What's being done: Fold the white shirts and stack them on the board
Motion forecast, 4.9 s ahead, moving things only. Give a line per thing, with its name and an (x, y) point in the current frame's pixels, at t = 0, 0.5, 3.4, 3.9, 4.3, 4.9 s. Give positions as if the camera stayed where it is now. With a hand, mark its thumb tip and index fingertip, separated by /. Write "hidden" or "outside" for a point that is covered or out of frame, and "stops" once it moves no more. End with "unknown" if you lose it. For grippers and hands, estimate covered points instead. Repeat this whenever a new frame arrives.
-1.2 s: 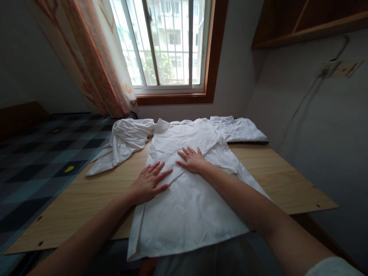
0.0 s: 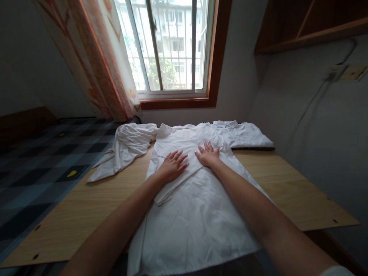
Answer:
white collared shirt: (191, 181) (191, 178) (200, 190) (203, 193) (204, 201) (201, 202)
left hand: (187, 166)/(186, 157) (188, 167)/(188, 158) (139, 185)/(134, 195) (152, 174)/(150, 180) (144, 207)/(132, 223) (151, 189)/(139, 203)

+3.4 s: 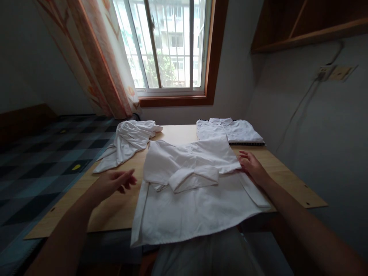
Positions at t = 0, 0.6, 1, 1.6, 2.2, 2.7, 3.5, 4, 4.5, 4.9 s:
white collared shirt: (194, 181) (196, 182) (196, 187) (195, 189) (190, 166) (190, 154) stops
left hand: (140, 173)/(136, 183) (151, 165)/(150, 171) (144, 192)/(135, 205) (150, 178)/(140, 190) (148, 151)/(143, 154) (153, 150)/(149, 144) (159, 165)/(145, 174) (157, 168)/(148, 173) (154, 173)/(145, 178) (155, 177)/(143, 175)
right hand: (239, 157)/(239, 153) (236, 156)/(234, 160) (247, 167)/(248, 175) (232, 164)/(235, 167) (227, 139)/(234, 139) (221, 142)/(224, 139) (222, 154)/(229, 159) (225, 152)/(228, 155) (229, 159)/(229, 158) (230, 163)/(230, 154)

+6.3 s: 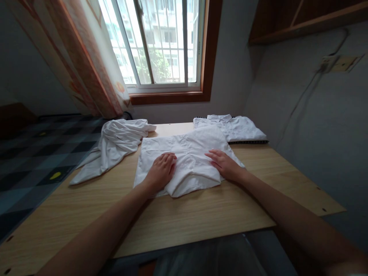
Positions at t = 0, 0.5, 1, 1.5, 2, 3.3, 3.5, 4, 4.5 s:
white collared shirt: (186, 160) (186, 160) (187, 170) (188, 180) stops
left hand: (174, 164)/(177, 160) (177, 168)/(178, 159) (175, 181)/(178, 169) (186, 169)/(189, 161) (189, 169)/(187, 155) (156, 153)/(149, 148) (153, 152)/(149, 148) (182, 150)/(181, 142) (187, 153)/(185, 145)
right hand: (212, 161)/(205, 155) (215, 162)/(212, 154) (218, 175)/(215, 164) (200, 159)/(194, 152) (192, 156)/(190, 149) (212, 144)/(215, 138) (214, 144)/(217, 138) stops

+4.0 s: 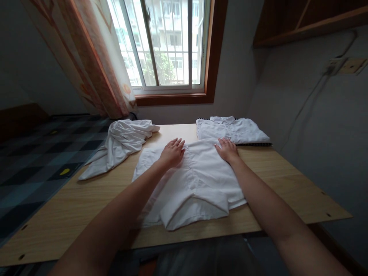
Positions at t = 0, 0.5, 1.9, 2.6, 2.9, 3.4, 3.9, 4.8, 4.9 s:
white collared shirt: (190, 179) (190, 179) (187, 179) (188, 179) (189, 180) (189, 181) (188, 179) (182, 179) (181, 180)
left hand: (184, 151)/(184, 143) (190, 153)/(188, 146) (160, 159)/(156, 153) (156, 159)/(155, 154) (147, 162)/(137, 156) (147, 173)/(133, 179) (144, 178)/(143, 175) (187, 128)/(189, 124) (187, 140)/(188, 138)
right hand: (216, 145)/(219, 139) (217, 144)/(218, 137) (200, 153)/(201, 147) (214, 148)/(212, 143) (230, 140)/(225, 136) (226, 145)/(228, 149) (224, 141)/(224, 140) outside (219, 237)/(210, 233)

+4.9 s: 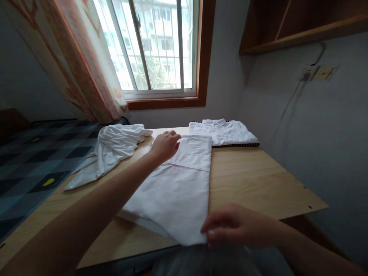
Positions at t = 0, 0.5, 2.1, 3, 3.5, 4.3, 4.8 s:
white collared shirt: (174, 184) (170, 182) (181, 176) (169, 185) (163, 185) stops
left hand: (179, 144)/(181, 142) (176, 209)/(180, 190) (143, 183)/(132, 192) (139, 168)/(138, 162) (209, 153)/(206, 156) (206, 151)/(207, 157) (208, 152)/(209, 158)
right hand: (211, 237)/(203, 234) (211, 143)/(214, 135) unknown

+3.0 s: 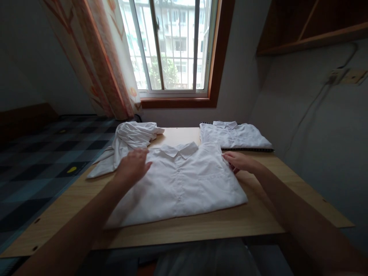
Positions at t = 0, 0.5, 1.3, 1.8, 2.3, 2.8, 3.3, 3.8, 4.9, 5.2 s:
white collared shirt: (179, 182) (173, 182) stops
left hand: (152, 164)/(151, 158) (220, 155)/(216, 157) (217, 152)/(217, 159) (219, 154)/(219, 159) (222, 158)/(220, 160) (219, 161)/(221, 158) (222, 163)/(225, 163) (223, 159)/(223, 160) stops
right hand: (220, 158)/(220, 160) (218, 153)/(218, 157) (220, 153)/(219, 150) (217, 155)/(212, 152) (223, 151)/(219, 148) (222, 158)/(219, 156) (224, 163)/(224, 163) (223, 162)/(225, 165) (217, 155)/(214, 155) (219, 149)/(218, 143)

